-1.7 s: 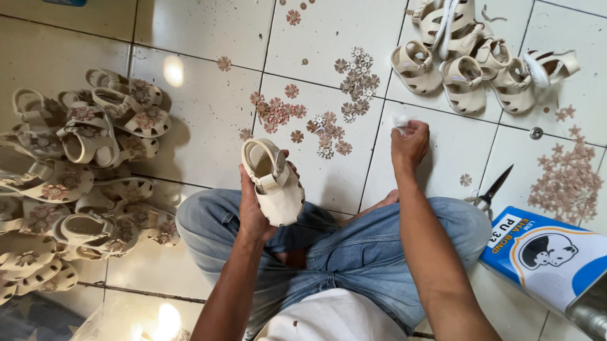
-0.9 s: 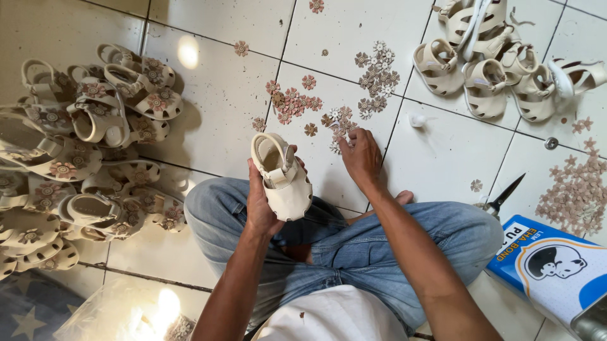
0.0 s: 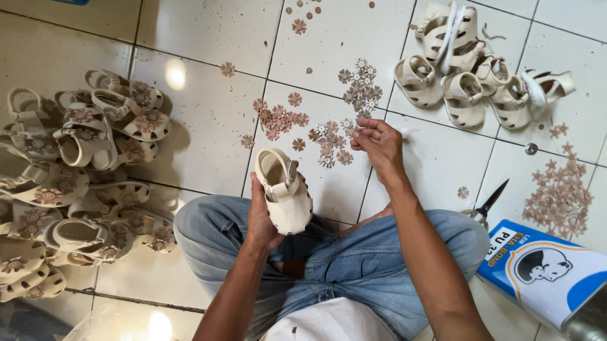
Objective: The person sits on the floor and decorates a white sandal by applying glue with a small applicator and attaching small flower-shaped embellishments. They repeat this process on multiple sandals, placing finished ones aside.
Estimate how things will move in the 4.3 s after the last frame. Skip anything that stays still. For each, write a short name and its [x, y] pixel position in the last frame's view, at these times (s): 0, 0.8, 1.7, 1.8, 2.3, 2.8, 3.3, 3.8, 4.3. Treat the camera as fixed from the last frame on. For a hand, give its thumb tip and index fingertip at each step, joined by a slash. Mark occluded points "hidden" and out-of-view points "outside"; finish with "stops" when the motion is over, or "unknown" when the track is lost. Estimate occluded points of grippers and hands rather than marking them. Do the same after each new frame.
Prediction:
white baby sandal: [285, 192] [307, 200] [307, 201] [308, 201] [324, 225] [334, 235] [341, 248] stops
taupe flower embellishment: [350, 128] [318, 238] [320, 235] [322, 235] [328, 250] [331, 268] [333, 281] [333, 277] [329, 276]
left hand: [252, 175]/[294, 167] [272, 187]/[314, 181] [270, 193]/[309, 183] [272, 192]/[309, 182] [297, 199]/[334, 203] [316, 206]/[336, 214] [328, 215]/[357, 229] [327, 215]/[359, 225] [326, 214]/[348, 230]
right hand: [355, 133]/[359, 123] [327, 245]/[332, 240] [324, 239]/[331, 238] [326, 237]/[333, 243] [341, 254]/[339, 233] [329, 273]/[328, 265] [335, 287]/[334, 281] [339, 283]/[336, 280] [329, 282]/[327, 278]

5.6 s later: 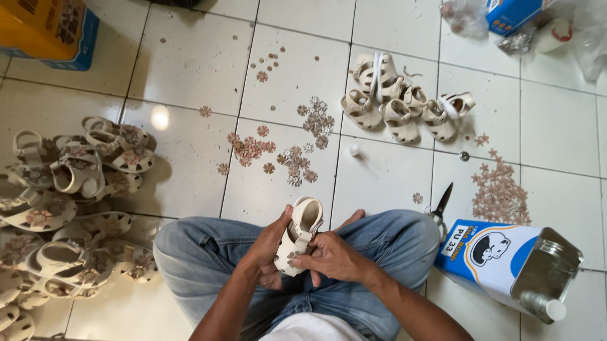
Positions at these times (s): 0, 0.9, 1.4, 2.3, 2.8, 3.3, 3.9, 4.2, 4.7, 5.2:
white baby sandal: [299, 237] [294, 210] [281, 207] [295, 215] [304, 226] [296, 216] [274, 205] [275, 197] [277, 210] [283, 225]
small white glue bottle: [355, 151] [355, 151] [355, 151] [355, 151] [355, 151] [355, 151] [355, 151] [359, 151] [351, 185] [325, 227]
taupe flower embellishment: [294, 258] [299, 236] [288, 229] [297, 240] [298, 255] [300, 243] [281, 227] [280, 218] [266, 237] [270, 253]
left hand: [287, 208]/[309, 222] [270, 188]/[291, 203] [256, 189]/[289, 193] [277, 190]/[296, 201] [290, 198]/[310, 215] [272, 192]/[292, 212] [246, 189]/[283, 191] [248, 179]/[282, 179] [260, 196]/[288, 195] [267, 210]/[287, 206]
right hand: [293, 262]/[291, 263] [318, 231]/[314, 211] [300, 236]/[288, 215] [303, 248]/[299, 230] [300, 259]/[299, 259] [307, 249]/[297, 228] [331, 193]/[337, 181] [345, 149]/[366, 141] [351, 190]/[348, 178] [328, 233]/[330, 216]

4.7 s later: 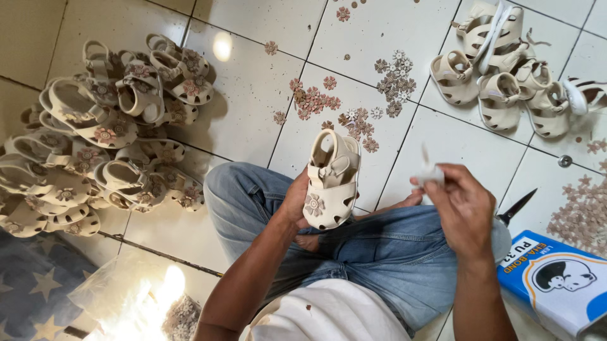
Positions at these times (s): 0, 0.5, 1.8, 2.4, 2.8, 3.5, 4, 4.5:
white baby sandal: [332, 180] [336, 197] [339, 204] [342, 212] [346, 206] [337, 212] stops
small white glue bottle: [430, 176] [394, 228] [379, 233] [394, 247] [398, 242] [393, 236] stops
taupe flower embellishment: [315, 205] [316, 222] [320, 228] [322, 236] [326, 230] [317, 236] stops
left hand: [317, 160]/[348, 167] [322, 177]/[344, 178] [327, 186]/[347, 183] [341, 194]/[359, 191] [335, 191]/[350, 184] [341, 188]/[360, 198] stops
right hand: [429, 182]/[429, 167] [399, 233]/[409, 216] [385, 241]/[389, 222] [400, 250]/[410, 238] [401, 245]/[413, 233] [395, 240]/[406, 226] stops

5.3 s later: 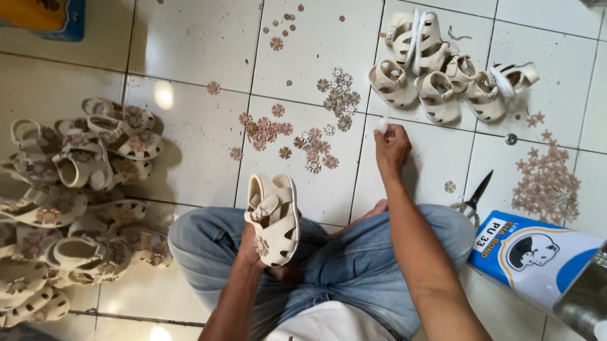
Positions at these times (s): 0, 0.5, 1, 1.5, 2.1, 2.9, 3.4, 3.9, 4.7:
white baby sandal: [273, 220] [267, 215] [258, 219] [263, 216] [268, 217] [296, 232] [298, 233] [301, 237] [308, 281]
taupe flower embellishment: [261, 246] [256, 240] [248, 244] [252, 240] [257, 242] [283, 260] [286, 261] [287, 263] [294, 287]
small taupe flower embellishment: [344, 123] [344, 123] [344, 123] [344, 123] [346, 126] [291, 223] [297, 225] [303, 226] hidden
left hand: [265, 200]/[285, 198] [256, 201]/[279, 199] [245, 202]/[265, 198] [254, 198]/[273, 195] [258, 198]/[275, 192] [287, 216]/[300, 209] [287, 218]/[302, 211] [290, 217]/[310, 218] [317, 239]/[334, 250]
right hand: [374, 128]/[386, 125] [378, 136]/[389, 132] [285, 131]/[287, 113] [342, 122]/[350, 111] [341, 127]/[345, 125] [297, 228]/[300, 221] [301, 228]/[305, 222] [311, 229]/[318, 227] [326, 294]/[318, 279]

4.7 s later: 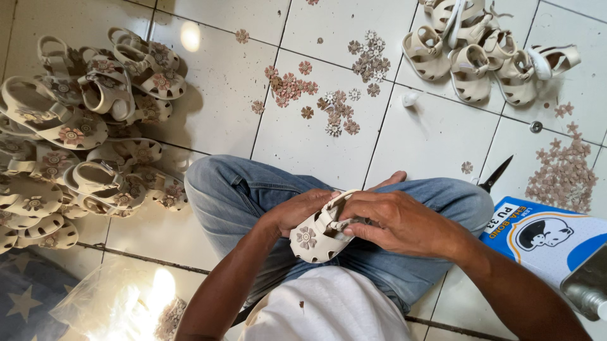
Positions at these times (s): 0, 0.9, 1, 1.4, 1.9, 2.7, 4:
white baby sandal: [324, 228] [325, 238] [325, 238] [325, 240] [325, 224] [322, 209] [330, 186]
taupe flower embellishment: [306, 238] [305, 242] [304, 242] [304, 245] [299, 236] [301, 229] [322, 166]
small taupe flower embellishment: hidden hidden hidden hidden hidden [337, 198] [359, 190]
left hand: [335, 193]/[349, 208] [342, 205]/[350, 222] [342, 206]/[350, 225] [343, 208]/[351, 225] [328, 195]/[342, 203] [321, 186]/[335, 187] [308, 207]/[315, 171]
right hand: [346, 236]/[339, 222] [359, 249]/[346, 235] [356, 248]/[346, 235] [347, 251]/[336, 238] [361, 231]/[360, 203] [348, 207]/[350, 198] [362, 197]/[356, 197]

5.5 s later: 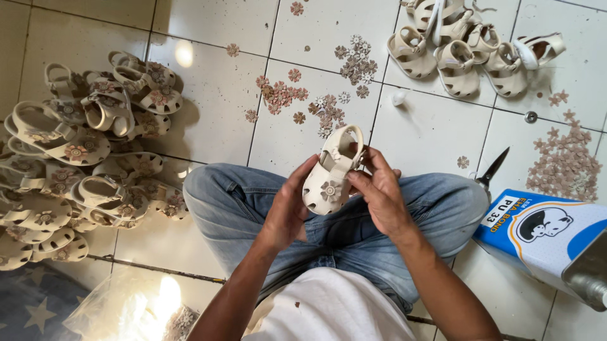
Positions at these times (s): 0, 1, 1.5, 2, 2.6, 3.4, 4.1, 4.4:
white baby sandal: [333, 171] [300, 154] [293, 159] [294, 164] [293, 161] [294, 157] [284, 152] [283, 153]
small white glue bottle: [399, 99] [399, 100] [386, 106] [359, 179] [353, 189] [368, 186] [371, 193] [362, 191]
taupe flower embellishment: [330, 190] [302, 175] [299, 181] [302, 185] [311, 182] [324, 167] [318, 160] [318, 160]
left hand: [291, 189]/[311, 160] [273, 136]/[309, 133] [266, 144]/[300, 138] [269, 153]/[301, 143] [267, 157]/[298, 145] [283, 175]/[286, 147] [279, 173]/[273, 140] [279, 174]/[273, 141]
right hand: [351, 173]/[351, 146] [386, 96]/[410, 88] [377, 107]/[387, 102] [359, 185]/[356, 175] [357, 197]/[349, 185] [374, 192]/[364, 181] [369, 198]/[370, 183] [358, 195]/[362, 181]

